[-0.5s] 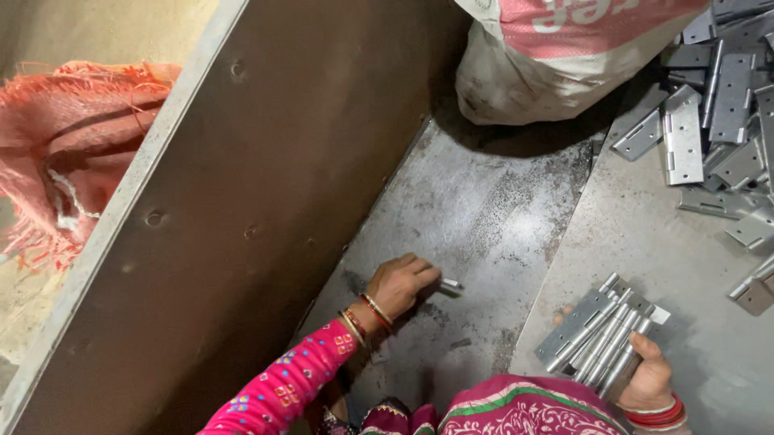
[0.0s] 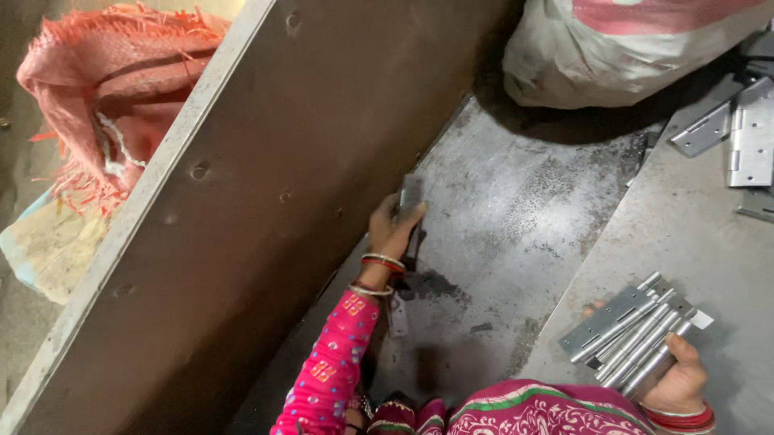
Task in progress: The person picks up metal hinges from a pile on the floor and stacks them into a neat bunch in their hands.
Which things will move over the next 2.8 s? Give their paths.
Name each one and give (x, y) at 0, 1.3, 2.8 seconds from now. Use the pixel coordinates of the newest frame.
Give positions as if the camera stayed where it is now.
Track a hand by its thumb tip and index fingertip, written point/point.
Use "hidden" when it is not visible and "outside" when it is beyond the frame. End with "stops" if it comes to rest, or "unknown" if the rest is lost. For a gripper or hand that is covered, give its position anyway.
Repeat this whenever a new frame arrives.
bunch of metal hinges: (635, 335) (616, 338) (691, 329)
single metal hinge: (409, 197) (577, 315) hidden
left hand: (424, 211)/(412, 199) (578, 346)/(561, 293) (666, 356)/(691, 298)
right hand: (667, 337)/(635, 303) (632, 330)/(605, 315) (660, 338)/(695, 312)

